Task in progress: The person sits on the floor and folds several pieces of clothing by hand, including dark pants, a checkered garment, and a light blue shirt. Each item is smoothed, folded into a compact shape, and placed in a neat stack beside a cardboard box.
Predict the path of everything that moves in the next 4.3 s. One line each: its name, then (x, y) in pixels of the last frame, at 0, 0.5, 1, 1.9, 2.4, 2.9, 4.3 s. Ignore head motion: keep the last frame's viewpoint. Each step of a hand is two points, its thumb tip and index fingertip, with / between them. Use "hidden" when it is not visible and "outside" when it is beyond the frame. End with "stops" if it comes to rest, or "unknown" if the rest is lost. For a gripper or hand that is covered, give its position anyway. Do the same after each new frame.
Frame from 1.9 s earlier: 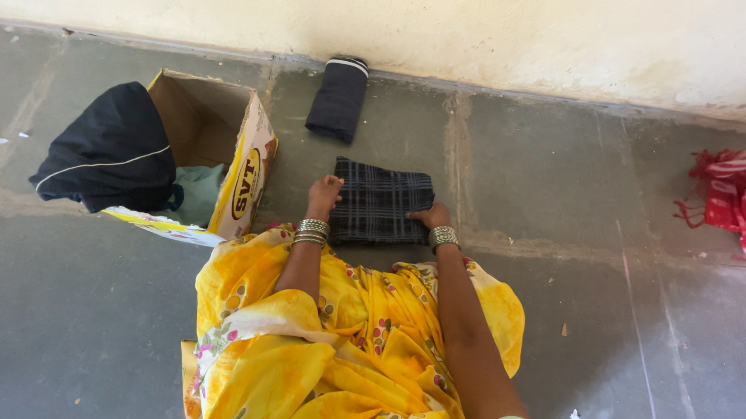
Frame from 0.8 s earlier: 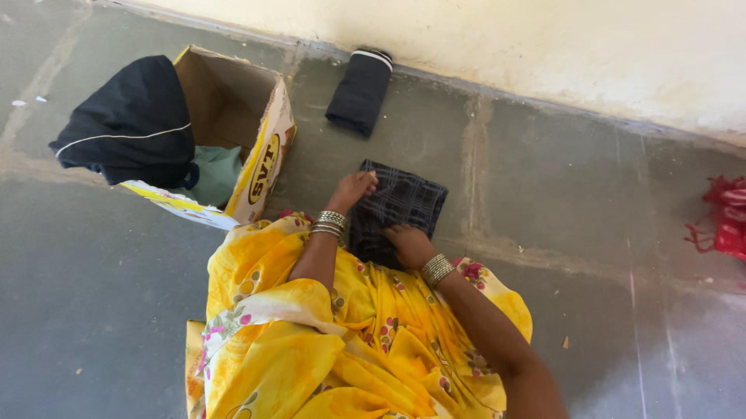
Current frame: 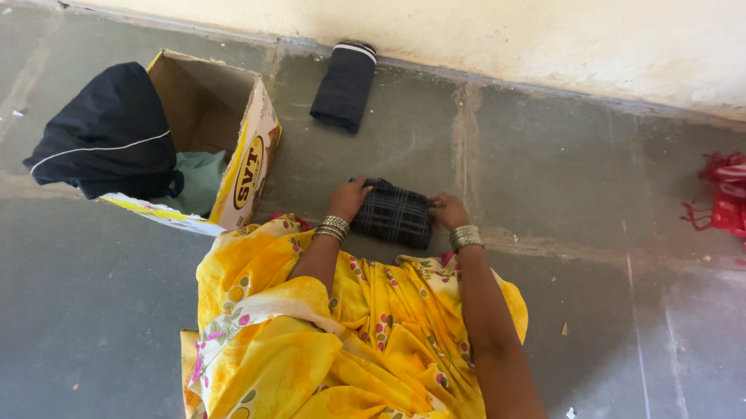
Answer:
dark checkered garment: (393, 214) (388, 208) (410, 169) (392, 105) stops
navy shorts with white piping: (107, 134) (107, 134) (107, 134) (107, 134) (107, 134) (112, 131) (369, 176)
left hand: (371, 189)/(363, 185) (362, 181)/(351, 179) (352, 204)/(349, 188) (352, 209)/(351, 188) (252, 138)/(189, 117) (81, 147)/(24, 147) (362, 218)/(371, 195)
right hand: (428, 210)/(429, 197) (414, 244)/(400, 204) (403, 214)/(419, 181) (378, 234)/(378, 212) (382, 268)/(387, 241) (383, 270)/(393, 242) (398, 238)/(396, 220)

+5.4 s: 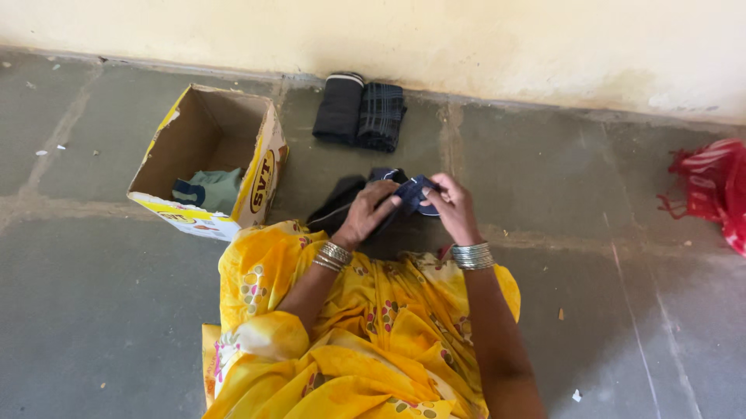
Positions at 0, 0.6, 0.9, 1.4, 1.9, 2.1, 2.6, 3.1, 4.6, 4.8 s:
navy shorts with white piping: (385, 204) (452, 198) (448, 185) (409, 204) (416, 224) (419, 205) (450, 204) (411, 203) (436, 169) (418, 147)
left hand: (397, 204)/(396, 190) (407, 230)/(404, 191) (356, 181)/(364, 157) (302, 107)/(316, 91) (411, 154)/(430, 142) (399, 151)/(414, 143) (418, 234)/(438, 208) (394, 177)/(403, 145) (332, 204)/(324, 190) (328, 188)/(315, 179)
right hand: (423, 189)/(423, 182) (490, 133)/(501, 123) (546, 116)/(555, 105) (538, 183)/(536, 168) (440, 173)/(433, 153) (456, 163)/(454, 145) (475, 163)/(478, 144) (472, 179)/(481, 163) (446, 121)/(452, 79) (435, 92)/(442, 52)

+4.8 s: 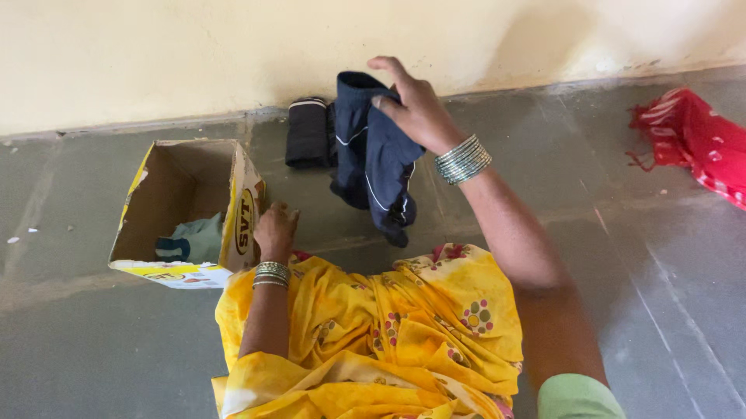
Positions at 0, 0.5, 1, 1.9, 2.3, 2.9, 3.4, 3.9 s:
navy shorts with white piping: (375, 157) (381, 204) (386, 206) (352, 206) (350, 211) (363, 214) (365, 208) (366, 218)
left hand: (297, 213)/(283, 207) (312, 213)/(300, 202) (379, 256)/(386, 227) (396, 261)/(379, 239) (388, 264)/(376, 255) (374, 246)/(375, 227) (374, 241)/(372, 228) (359, 216)/(356, 214)
right hand: (376, 104)/(374, 65) (447, 164)/(452, 152) (454, 209)/(466, 174) (331, 204)/(326, 184) (387, 202)/(384, 196) (390, 218)/(392, 213) (406, 209)/(404, 194) (396, 206)/(402, 204)

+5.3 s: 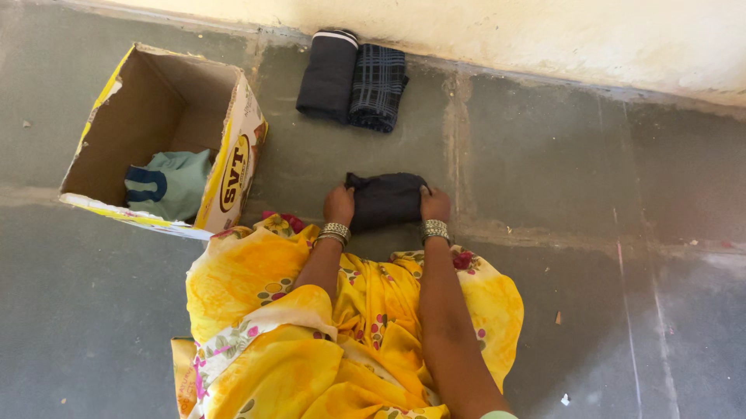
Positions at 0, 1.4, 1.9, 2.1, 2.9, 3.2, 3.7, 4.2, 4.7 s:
navy shorts with white piping: (386, 200) (413, 137) (423, 88) (415, 86) (418, 96) stops
light blue shirt: (169, 184) (169, 184) (169, 184) (169, 184) (169, 184) (169, 184) (164, 181) (135, 188) (148, 95)
left hand: (352, 187)/(344, 187) (363, 203)/(365, 187) (361, 208)/(363, 188) (357, 211)/(362, 188) (343, 212)/(340, 197) (211, 126)/(211, 131) (234, 156)/(229, 158) (193, 164)/(183, 161) (113, 100)/(94, 87)
right hand: (421, 184)/(427, 190) (389, 182)/(399, 166) (404, 138)/(406, 123) (410, 136)/(406, 128) (376, 245)/(377, 220) (375, 254)/(376, 224) (366, 266)/(370, 217) (369, 268)/(371, 217) (361, 258)/(367, 221)

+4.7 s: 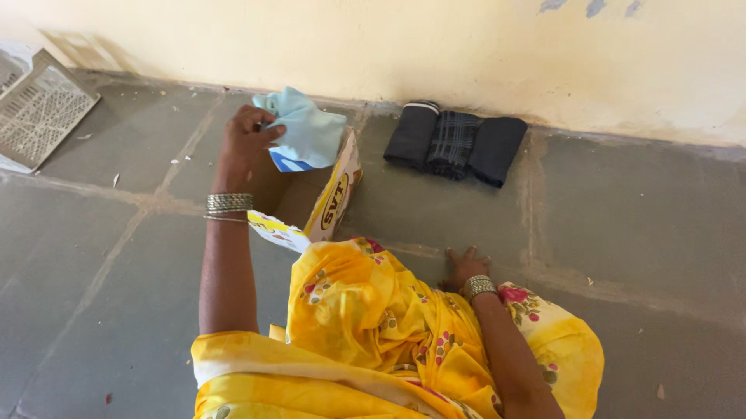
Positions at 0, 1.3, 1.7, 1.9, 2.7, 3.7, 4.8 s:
light blue shirt: (301, 130) (464, 226) (461, 227) (462, 229) (464, 207) (460, 214) (463, 213)
left hand: (282, 133)/(274, 126) (435, 227)/(433, 210) (455, 242)/(449, 220) (453, 232)/(438, 214) (387, 183)/(374, 178) (437, 243)/(433, 226) (414, 195)/(416, 205)
right hand: (439, 284)/(447, 251) (490, 228)/(497, 217) (471, 241)/(475, 231) (472, 236)/(472, 231) (571, 208)/(572, 195) (546, 237)/(589, 228) (529, 186)/(538, 171)

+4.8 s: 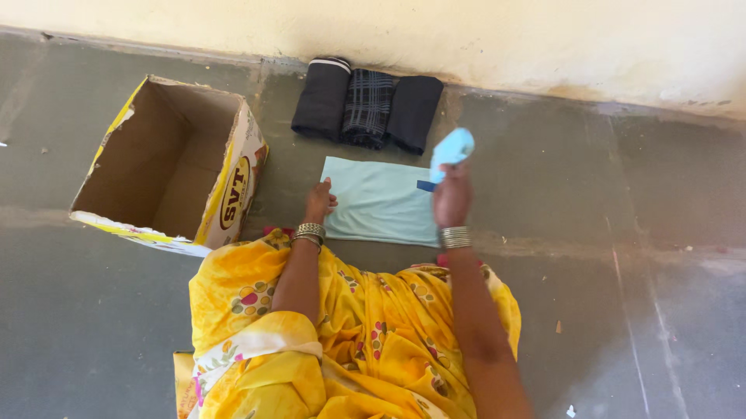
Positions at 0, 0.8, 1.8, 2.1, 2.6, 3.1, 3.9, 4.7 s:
light blue shirt: (385, 200) (375, 197) (364, 202) (365, 203) (369, 203) (390, 208) (459, 191) (456, 124)
left hand: (329, 177)/(333, 187) (327, 189)/(308, 176) (318, 188)/(305, 181) (327, 190)/(315, 183) (355, 211)/(353, 188) (359, 216)/(357, 192) (345, 235)/(352, 203) (345, 243)/(350, 203)
right hand: (450, 172)/(457, 156) (420, 198)/(440, 180) (355, 210)/(351, 189) (400, 206)/(399, 189) (389, 209)/(404, 189) (420, 207)/(428, 190) (438, 201)/(458, 183) (432, 163)/(434, 139)

